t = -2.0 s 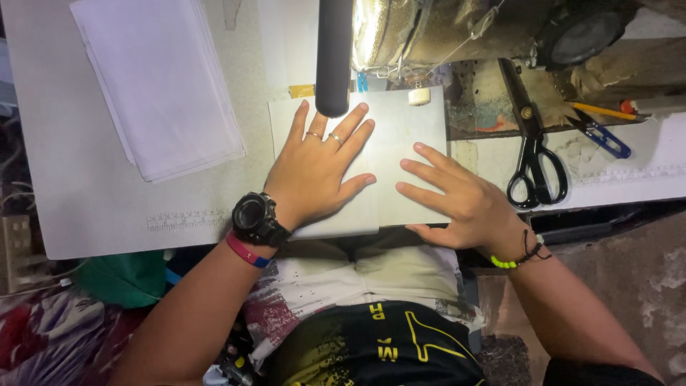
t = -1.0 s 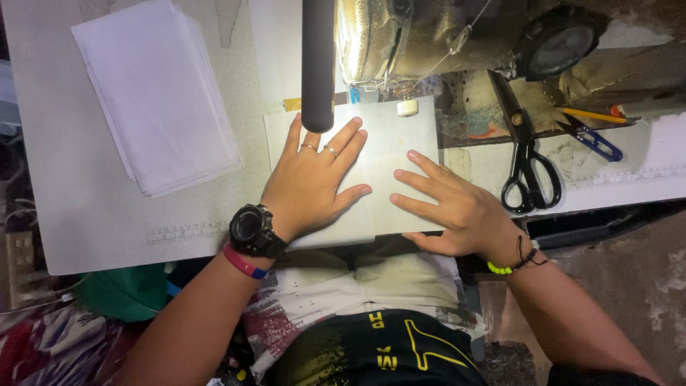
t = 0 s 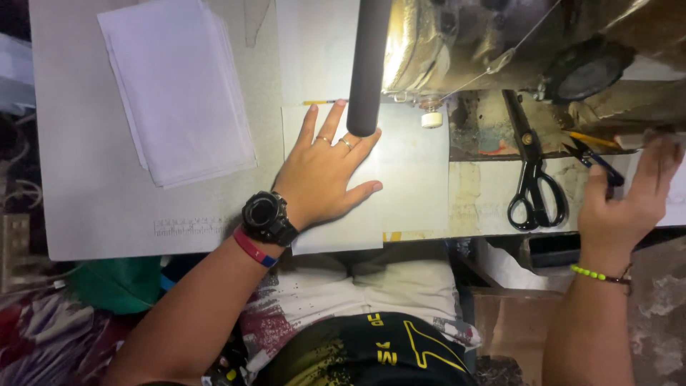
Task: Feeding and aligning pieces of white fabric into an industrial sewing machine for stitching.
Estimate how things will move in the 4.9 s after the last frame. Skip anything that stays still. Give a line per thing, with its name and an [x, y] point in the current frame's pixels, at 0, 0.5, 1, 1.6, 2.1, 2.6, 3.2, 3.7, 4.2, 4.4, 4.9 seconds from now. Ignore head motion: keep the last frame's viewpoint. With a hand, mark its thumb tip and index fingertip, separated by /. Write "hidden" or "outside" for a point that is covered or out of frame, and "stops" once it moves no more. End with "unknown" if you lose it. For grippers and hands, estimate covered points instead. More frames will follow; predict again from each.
white fabric piece: [333, 178] [332, 170] [329, 163] [328, 161] [329, 164] [329, 147] [324, 103] [325, 94] [324, 91] [327, 91] [328, 78]
white fabric piece: [415, 168] [414, 162] [412, 159] [412, 159] [413, 161] [412, 146] [413, 119] [411, 111] [411, 109] [411, 110] [413, 105]
left hand: [382, 184]/[377, 131] [383, 179]/[378, 124] [374, 218]/[368, 171] [373, 224]/[371, 176] [373, 222]/[375, 187] [370, 199]/[373, 173] [366, 154]/[374, 133] [364, 160]/[369, 147] [362, 163]/[368, 154] [363, 163]/[368, 155] [362, 148]/[364, 142]
right hand: [608, 163]/[660, 138] [605, 164]/[646, 137] [400, 212]/[390, 201] [403, 214]/[390, 206] [389, 244]/[379, 223] [379, 225]/[377, 201] [375, 184]/[374, 160] [392, 166]/[380, 151] [390, 168]/[375, 153] [387, 171]/[374, 155] [381, 159]/[376, 140]

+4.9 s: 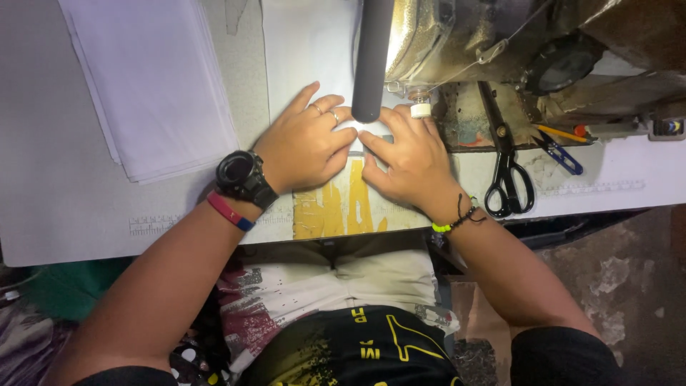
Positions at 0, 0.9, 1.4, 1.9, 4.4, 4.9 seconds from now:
white fabric piece: [313, 73] [315, 49] [315, 36] [277, 47] hidden hidden
left hand: [348, 144]/[349, 138] [346, 53]/[357, 36] [351, 23]/outside [247, 35]/[240, 33] outside outside
right hand: [367, 154]/[361, 135] [570, 162]/[589, 128] [577, 161]/[619, 126] [579, 173]/[618, 137] unknown

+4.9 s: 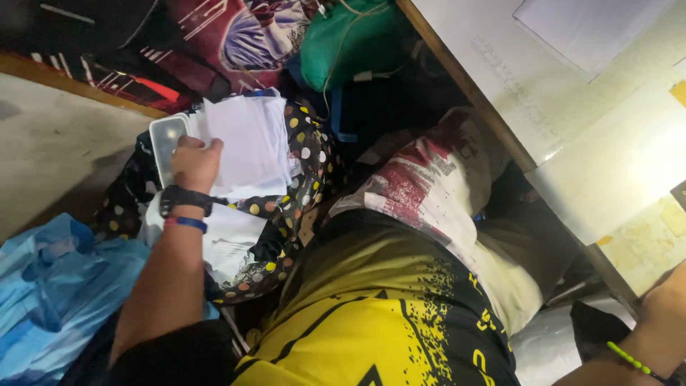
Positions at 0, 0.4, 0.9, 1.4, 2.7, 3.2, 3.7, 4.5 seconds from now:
white fabric piece: [611, 172] [611, 172] [611, 172] [592, 164] [584, 160] [587, 159] [589, 160] [595, 158]
white fabric piece: [244, 144] [212, 106] [666, 260] outside [685, 226] outside outside outside
left hand: [218, 142]/[203, 147] [202, 122]/[199, 137] [624, 245]/[613, 255] [656, 195]/outside [660, 204]/outside [665, 205]/outside [675, 205]/outside [680, 201]/outside

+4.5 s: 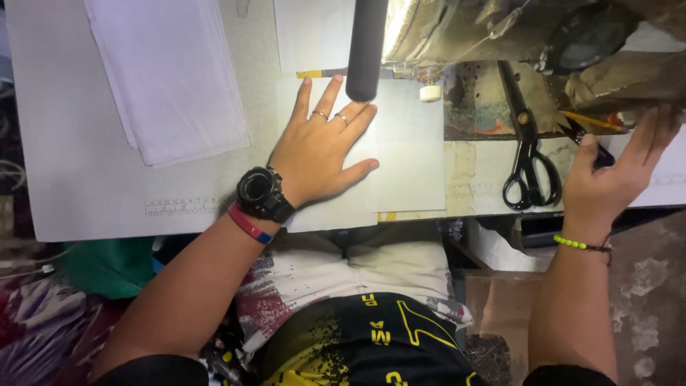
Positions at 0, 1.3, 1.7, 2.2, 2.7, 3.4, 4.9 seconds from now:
white fabric piece: [328, 153] [324, 144] [322, 143] [317, 120] [315, 85] [330, 39] [293, 22]
white fabric piece: [411, 146] [406, 140] [406, 139] [404, 119] [404, 96] [410, 85] hidden
left hand: [379, 162]/[372, 107] [366, 200]/[365, 155] [364, 200]/[366, 161] [363, 176]/[365, 137] [358, 122]/[357, 87] [358, 18]/outside outside
right hand: [590, 131]/[651, 109] [390, 195]/[376, 190] [382, 210]/[374, 196] [376, 193]/[373, 173] [375, 165]/[372, 141] [373, 136]/[373, 100] [627, 158]/[680, 150]

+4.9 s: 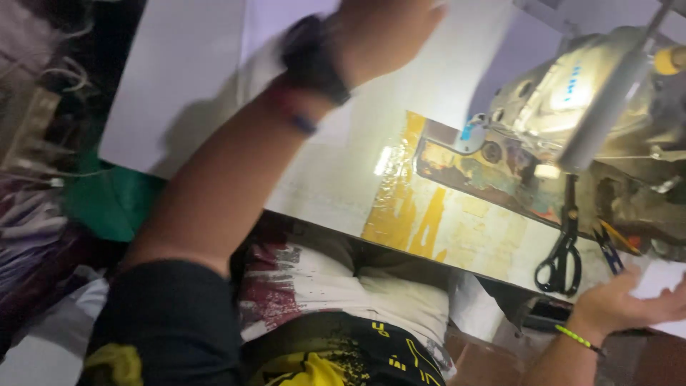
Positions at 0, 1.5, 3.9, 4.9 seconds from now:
white fabric piece: [445, 59] hidden hidden [444, 99]
white fabric piece: hidden [401, 223] [463, 225] [417, 205]
white fabric piece: hidden hidden [338, 294] [495, 248]
left hand: [442, 10]/[421, 13] [426, 255]/[422, 189] [302, 301]/[311, 297] [434, 213]/[444, 170]
right hand: [636, 272]/[685, 281] [490, 223]/[501, 211] outside/[498, 322] [481, 295]/[472, 259]

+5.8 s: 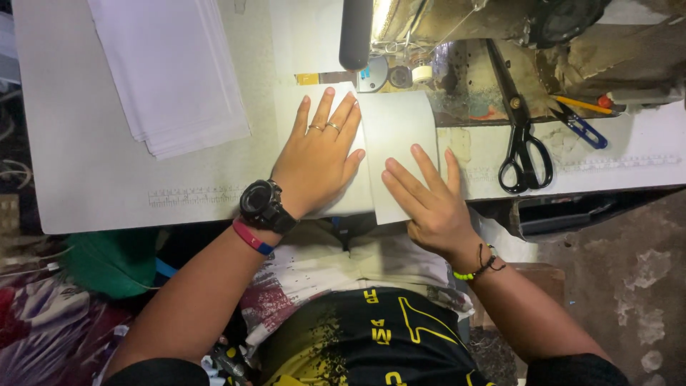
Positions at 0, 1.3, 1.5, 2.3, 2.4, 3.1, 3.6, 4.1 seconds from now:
white fabric piece: [324, 150] [323, 151] [324, 151] [324, 152] [324, 150] [329, 143] [328, 143] [329, 136]
white fabric piece: [402, 157] [400, 151] [400, 150] [403, 151] [403, 148] [408, 138] [408, 137] [406, 129]
left hand: [362, 151]/[358, 108] [372, 155]/[360, 109] [373, 158]/[364, 113] [376, 161]/[367, 118] [376, 161]/[369, 118] [378, 152]/[370, 103] [378, 149]/[369, 101] [376, 141]/[368, 93]
right hand: [419, 201]/[381, 172] [410, 203]/[375, 171] [409, 201]/[376, 169] [377, 221]/[379, 171] [378, 219]/[379, 167] [575, 114]/[588, 88] [577, 118]/[650, 92] [583, 115]/[614, 95]

